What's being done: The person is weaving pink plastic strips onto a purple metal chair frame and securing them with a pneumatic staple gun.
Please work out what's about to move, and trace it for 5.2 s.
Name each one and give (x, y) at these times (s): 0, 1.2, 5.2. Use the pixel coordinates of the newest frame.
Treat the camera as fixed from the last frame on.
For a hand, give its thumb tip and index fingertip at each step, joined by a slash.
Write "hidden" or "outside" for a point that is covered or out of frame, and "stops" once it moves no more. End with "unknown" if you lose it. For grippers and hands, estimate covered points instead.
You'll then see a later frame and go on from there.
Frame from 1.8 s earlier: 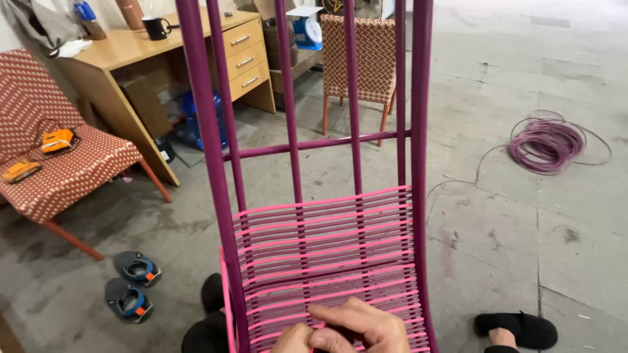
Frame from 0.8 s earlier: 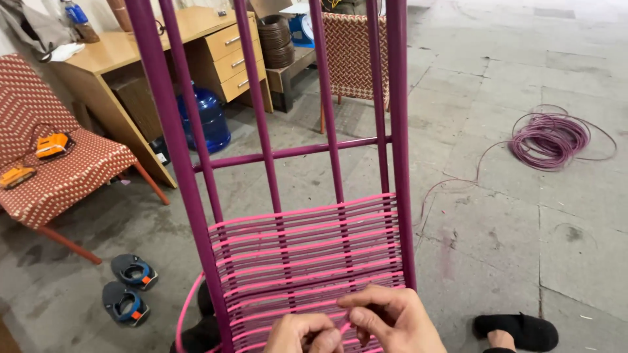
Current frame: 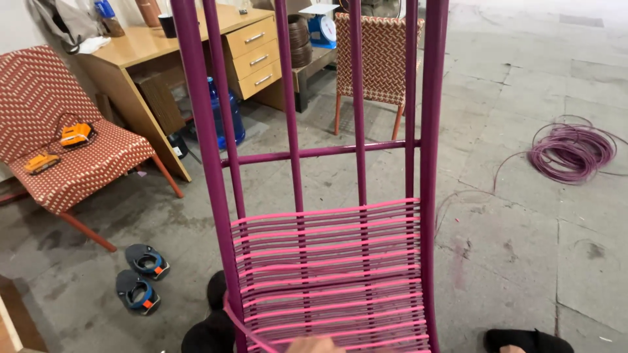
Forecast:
pink and purple plastic strips: (265, 341) (318, 211) (320, 216)
left hand: outside (385, 192)/(392, 182) (379, 201)/(386, 189)
right hand: (365, 352)/(372, 350) (434, 192)/(434, 184) unknown

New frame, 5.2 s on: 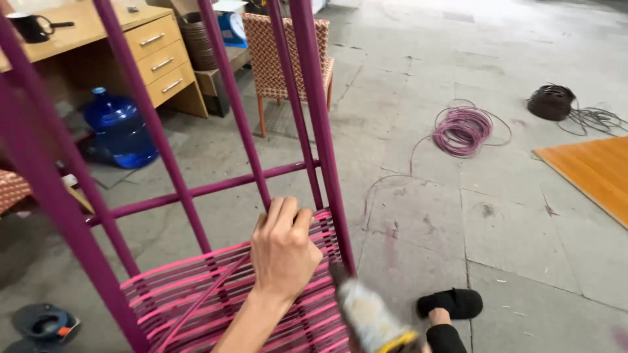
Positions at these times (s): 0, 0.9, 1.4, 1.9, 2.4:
pink and purple plastic strips: (235, 267) (211, 291) (271, 244) (174, 265) (177, 299)
left hand: (301, 234)/(306, 220) (288, 236)/(285, 234) (258, 257)/(261, 243) (252, 253)/(259, 238) (253, 262)/(264, 234)

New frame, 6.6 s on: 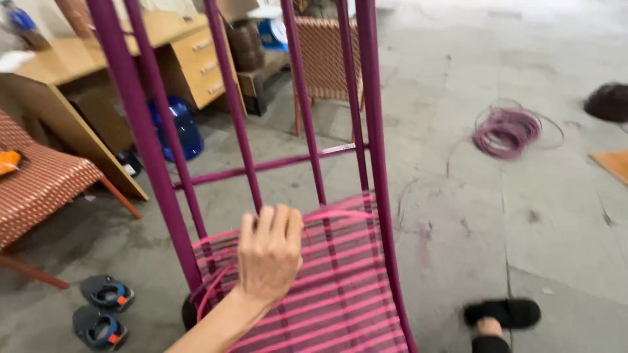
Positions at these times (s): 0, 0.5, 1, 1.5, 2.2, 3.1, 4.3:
pink and purple plastic strips: (309, 218) (312, 211) (316, 222) (312, 240) (231, 256) (235, 253) (236, 247)
blue-handled pliers: hidden hidden hidden hidden (346, 204) (372, 218) (359, 203)
left hand: (291, 227)/(294, 219) (305, 217)/(311, 201) (305, 223)/(305, 217) (299, 231)/(299, 235) (290, 221)/(286, 240) (290, 217)/(286, 238) (290, 211)/(286, 232)

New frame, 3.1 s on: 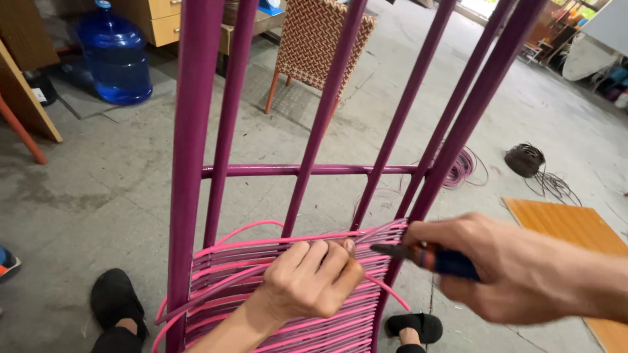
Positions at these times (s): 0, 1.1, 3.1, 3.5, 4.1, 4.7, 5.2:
pink and purple plastic strips: (265, 272) (264, 263) (393, 234) (408, 237) (394, 230) (381, 251) (379, 241)
blue-handled pliers: (430, 258) (405, 233) hidden hidden hidden hidden hidden
left hand: (347, 241)/(334, 265) (345, 232)/(332, 256) (381, 233)/(386, 230) (383, 244)/(401, 230) (371, 242)/(389, 224) (392, 231)/(385, 244) (388, 230)/(377, 248)
right hand: (444, 291)/(408, 243) (450, 251)/(432, 232) unknown

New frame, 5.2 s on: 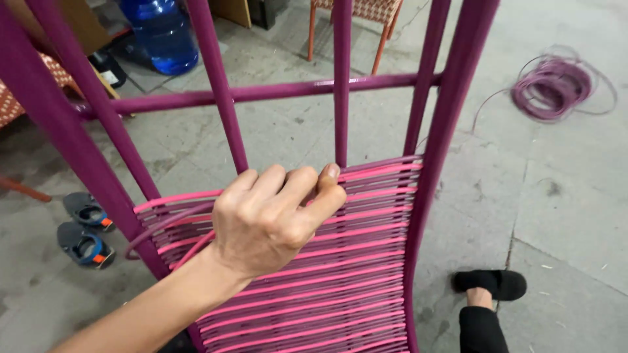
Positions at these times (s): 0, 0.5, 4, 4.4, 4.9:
pink and purple plastic strips: (319, 186) (323, 187) (193, 252) (197, 243) (226, 209)
left hand: (329, 173)/(318, 195) (315, 187)/(317, 191) (172, 272)/(169, 268) (166, 252)/(164, 248) (181, 228)/(193, 213)

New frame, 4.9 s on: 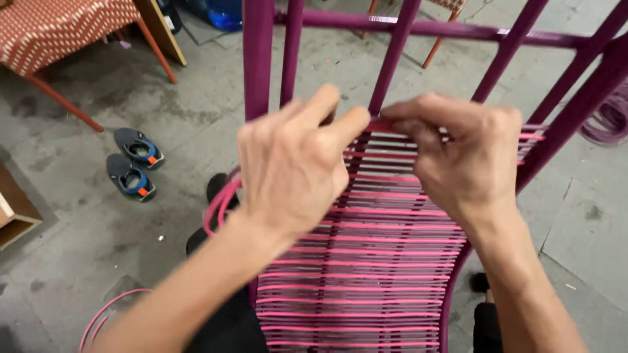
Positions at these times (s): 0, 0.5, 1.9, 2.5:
pink and purple plastic strips: (373, 125) (351, 115) (378, 119) (377, 119)
left hand: (332, 133)/(353, 117) (339, 122)/(349, 106) (361, 102)/(340, 121) (355, 115)/(340, 120)
right hand: (407, 112)/(383, 107) (409, 104)/(376, 101) (441, 118)/(429, 115) (442, 200)/(427, 191)

